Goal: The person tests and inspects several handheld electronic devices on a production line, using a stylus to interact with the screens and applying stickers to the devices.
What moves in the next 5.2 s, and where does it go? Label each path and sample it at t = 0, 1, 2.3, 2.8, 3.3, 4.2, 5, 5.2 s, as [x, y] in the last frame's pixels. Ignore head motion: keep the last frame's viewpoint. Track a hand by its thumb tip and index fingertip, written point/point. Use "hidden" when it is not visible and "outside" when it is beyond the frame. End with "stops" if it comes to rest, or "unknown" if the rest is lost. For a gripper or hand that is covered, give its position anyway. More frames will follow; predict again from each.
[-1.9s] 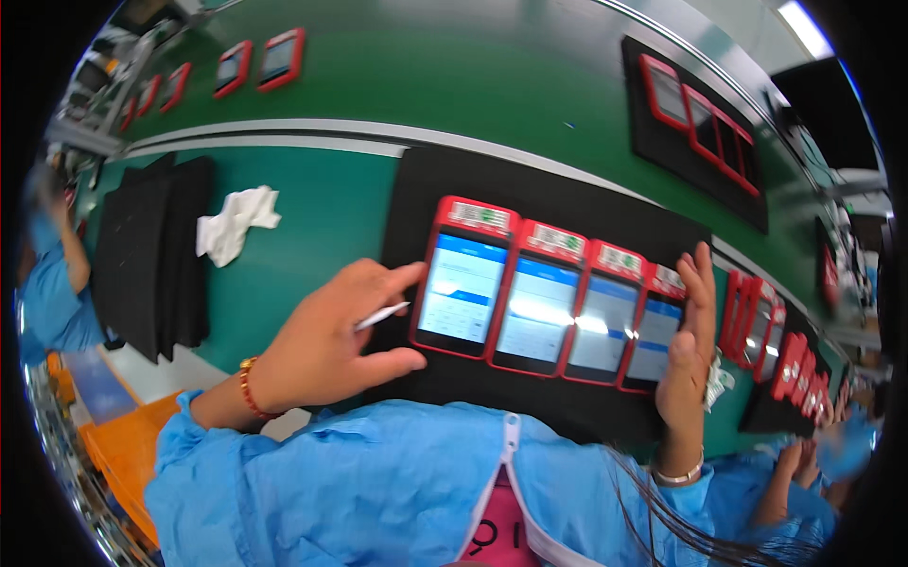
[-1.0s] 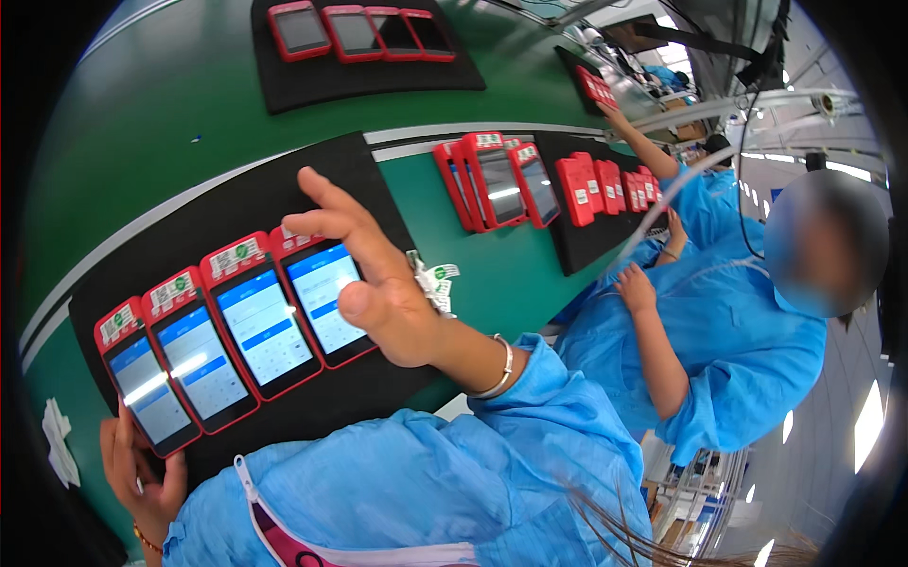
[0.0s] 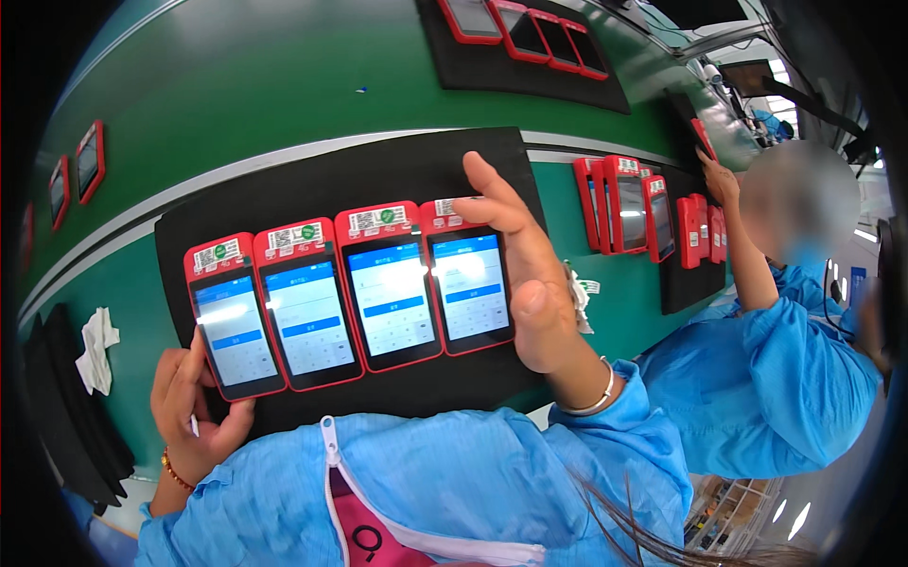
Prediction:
red handheld terminal: [389, 286] [389, 286] [389, 286] [391, 302] [365, 307] [408, 300] stops
white-tipped stylus tool: [194, 424] [203, 427] [214, 387] [125, 267] [129, 257] [138, 240] stops
left hand: [237, 396]/[201, 324] [248, 393]/[207, 326] [265, 376]/[234, 291] [137, 248]/[139, 222] [132, 238]/[132, 212] [152, 216]/[159, 193] stops
right hand: [526, 289]/[454, 202] [528, 292]/[461, 201] [400, 377]/[327, 274] [406, 389]/[371, 323] [386, 388]/[364, 319] [422, 382]/[384, 316] [415, 393]/[378, 318] [415, 419]/[404, 315]

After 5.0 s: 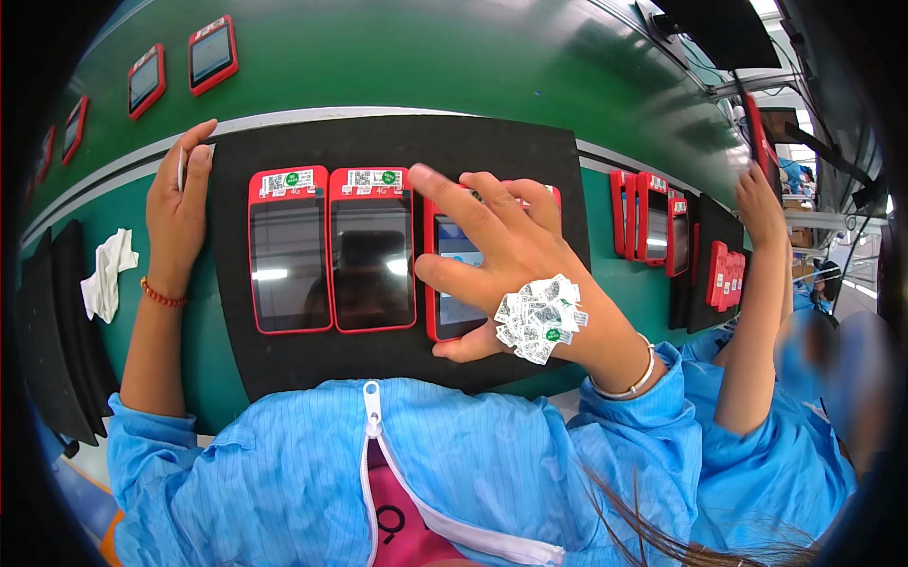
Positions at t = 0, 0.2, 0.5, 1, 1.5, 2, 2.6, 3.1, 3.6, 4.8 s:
white-tipped stylus tool: [182, 167] [180, 167] [146, 144] [308, 132] [531, 171] [484, 166] [574, 232] hidden hidden hidden
left hand: [202, 148]/[211, 124] [203, 145]/[212, 125] [165, 138]/[179, 109] [466, 201]/[496, 184] [508, 178]/[495, 169] [488, 190]/[477, 175] [569, 248]/[588, 182] [376, 221]/[412, 203] [384, 223]/[424, 196] [318, 223]/[357, 195]
right hand: [450, 354]/[434, 273] [454, 376]/[460, 274] [477, 369]/[487, 249] [491, 254]/[532, 154] [483, 250]/[552, 147] [464, 253]/[546, 148] [469, 251]/[487, 163] [462, 353]/[445, 241] [462, 350]/[442, 246] [478, 335]/[464, 216]

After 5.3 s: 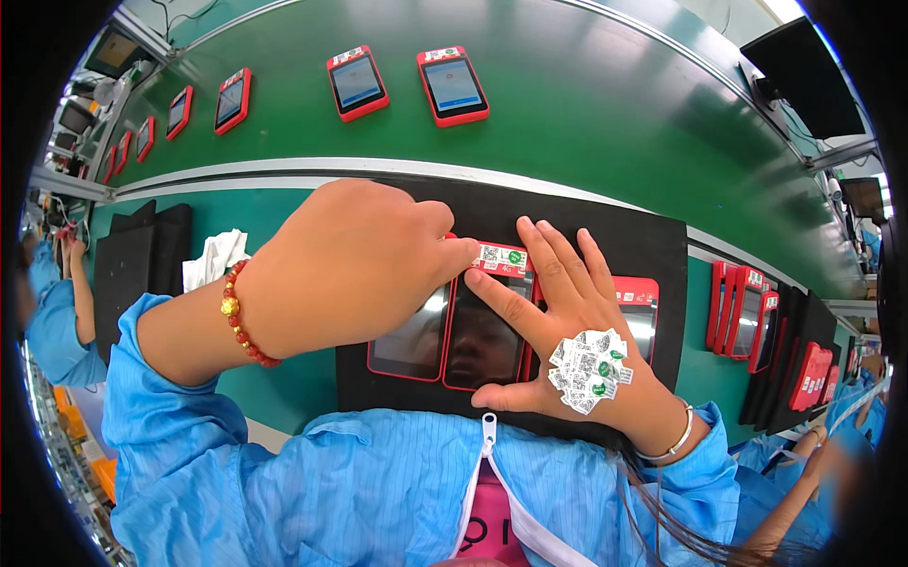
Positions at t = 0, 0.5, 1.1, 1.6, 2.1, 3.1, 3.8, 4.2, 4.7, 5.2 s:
red handheld terminal: [411, 326] [411, 326] [411, 326] [411, 326] [411, 326] [411, 326] [411, 326] [411, 326] [418, 323] [405, 405]
red handheld terminal: [634, 326] [634, 326] [634, 326] [634, 326] [634, 326] [634, 326] [634, 326] [652, 336] [671, 348] [639, 357]
white-tipped stylus tool: hidden [502, 228] [513, 219] [501, 259] [444, 234] [352, 198] [365, 218] [389, 319] [373, 277] [472, 323]
left hand: [428, 267]/[459, 252] [500, 244]/[503, 227] [502, 248]/[498, 230] [479, 262]/[490, 238] [342, 254]/[384, 228] [363, 217]/[348, 208] [376, 204]/[363, 193] [409, 359]/[443, 235] [419, 399]/[443, 237] [467, 405]/[498, 250]
right hand: [484, 401]/[475, 274] [494, 391]/[493, 276] [504, 371]/[485, 257] [467, 390]/[463, 276] [469, 408]/[457, 291] [384, 384]/[358, 279] [385, 374]/[362, 271] [536, 437]/[570, 258] [630, 422]/[681, 302] [529, 413]/[553, 271]

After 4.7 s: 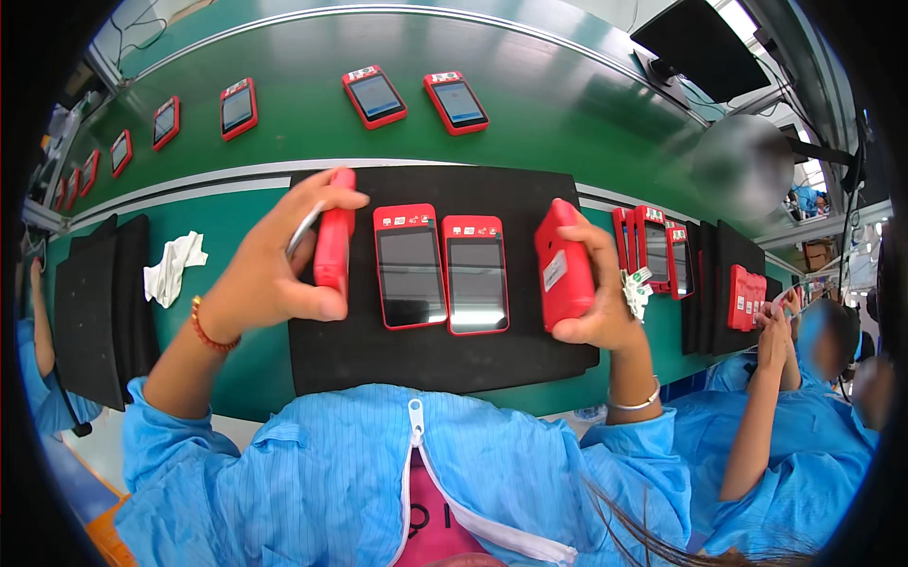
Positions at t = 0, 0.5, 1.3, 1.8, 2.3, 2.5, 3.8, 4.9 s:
red handheld terminal: [335, 244] [323, 269] [323, 269] [323, 269] [351, 276] [385, 270] [597, 100] [597, 100]
red handheld terminal: [410, 266] [410, 266] [380, 284] [380, 288] [368, 286] [391, 279] [621, 108] [621, 108]
red handheld terminal: [475, 275] [475, 275] [475, 275] [475, 275] [477, 287] [508, 277] [642, 119] [642, 119]
red handheld terminal: [563, 266] [544, 291] [544, 291] [544, 291] [528, 287] [549, 275] [661, 128] [661, 128]
black foam mat: [443, 274] [443, 274] [443, 274] [441, 281] [443, 273] [458, 254] [620, 114] [620, 114]
white-tipped stylus tool: [302, 230] [384, 271] [348, 337] [265, 291] [228, 298] [210, 298] [467, 236] [249, 203]
red handheld terminal: [653, 248] [653, 248] [653, 248] [653, 248] [653, 248] [653, 248] [639, 265] hidden
left hand: [346, 331]/[353, 198] [393, 349]/[397, 209] [332, 384]/[350, 309] [271, 284]/[270, 230] [271, 318]/[264, 274] [266, 308]/[255, 254] [471, 259]/[507, 227] [285, 211]/[297, 197]
right hand: [546, 340]/[564, 229] [452, 354]/[443, 218] [541, 321]/[557, 266] [574, 320]/[594, 301] [562, 326]/[577, 282] [588, 313]/[600, 266] [607, 233]/[636, 202] [331, 277]/[336, 239]

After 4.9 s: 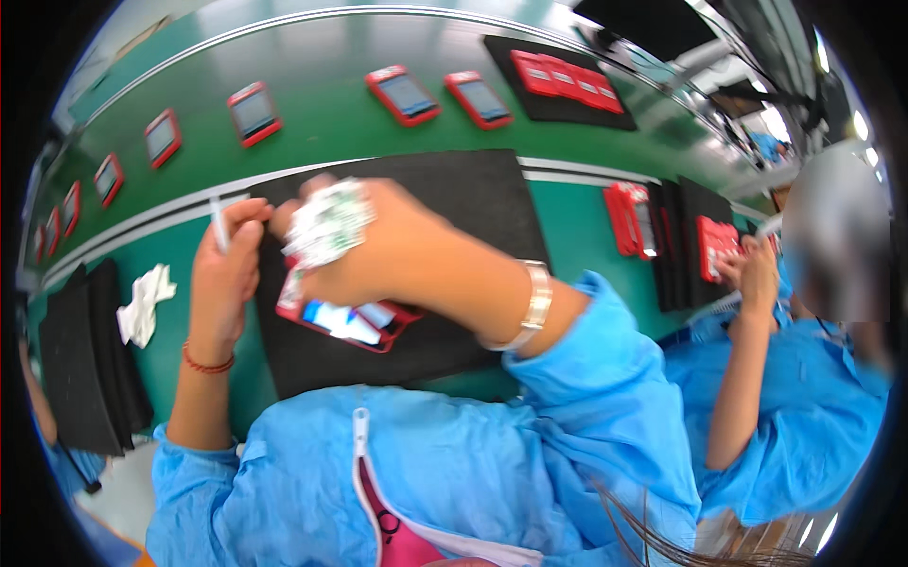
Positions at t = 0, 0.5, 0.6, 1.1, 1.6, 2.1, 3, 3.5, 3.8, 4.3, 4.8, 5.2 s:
white-tipped stylus tool: [218, 224] [313, 298] [311, 283] [281, 262] [236, 241] [234, 242] [231, 244] [234, 257] [240, 248] [226, 250] [205, 273] [277, 329]
red handheld terminal: [338, 319] [352, 306] [349, 299] [309, 286] [293, 287] stops
red handheld terminal: [383, 312] [351, 274] stops
red handheld terminal: hidden [495, 221] [491, 221] [420, 260] [406, 258] stops
red handheld terminal: [640, 221] [640, 221] [640, 221] [640, 221] [637, 218] [457, 240] [456, 248] [456, 248] [456, 248] [456, 248] [456, 248] [464, 247]
stacked pair of red handheld terminals: [621, 220] [621, 220] [621, 220] [621, 220] [621, 220] [621, 220] [539, 218] stops
red handheld terminal: [478, 99] [478, 99] [478, 99] [478, 99] [478, 99] [478, 99] [478, 99] [466, 73] [458, 92] [598, 195] [594, 225] [598, 225]
red handheld terminal: [403, 95] [403, 95] [403, 95] [403, 95] [403, 95] [403, 95] [403, 95] [403, 95] [432, 96] [585, 195] [578, 227] [588, 229]
left hand: [253, 226]/[263, 210] [323, 353]/[329, 247] [312, 339]/[348, 246] [263, 269]/[297, 219] [247, 238]/[244, 206] unknown
right hand: [307, 282]/[307, 245] [430, 196]/[455, 168] [441, 207]/[465, 165] [416, 333]/[444, 216] [622, 226]/[645, 204] [440, 254]/[467, 227] [523, 199]/[551, 187] [463, 94]/[491, 90] [451, 120]/[483, 93] [584, 219]/[616, 216] [574, 229]/[605, 209] [430, 329]/[427, 219]

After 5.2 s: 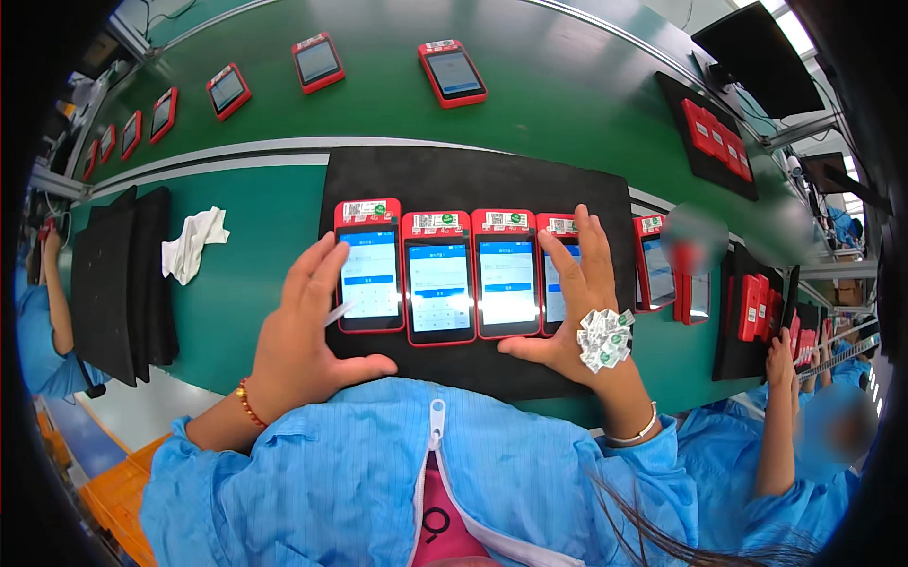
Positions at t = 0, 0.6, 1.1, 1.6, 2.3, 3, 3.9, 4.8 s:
white-tipped stylus tool: [336, 313] [362, 285] [323, 303] [295, 319] [271, 308] [269, 308] [301, 318] [421, 324]
red handheld terminal: [369, 266] [369, 257] [376, 259] [358, 266] [332, 259] [333, 258] [363, 262] [369, 241]
left hand: [388, 369]/[344, 243] [394, 336]/[352, 234] [360, 339]/[338, 262] [340, 339]/[326, 263] [313, 317]/[307, 253] [308, 324]/[302, 256] [346, 331]/[329, 252] [407, 318]/[428, 287]
right hand: [502, 348]/[535, 235] [500, 339]/[540, 233] [597, 294]/[588, 211] [632, 296]/[572, 213] [606, 305]/[555, 215] [625, 297]/[561, 210] [602, 289]/[574, 217] [503, 342]/[513, 292]

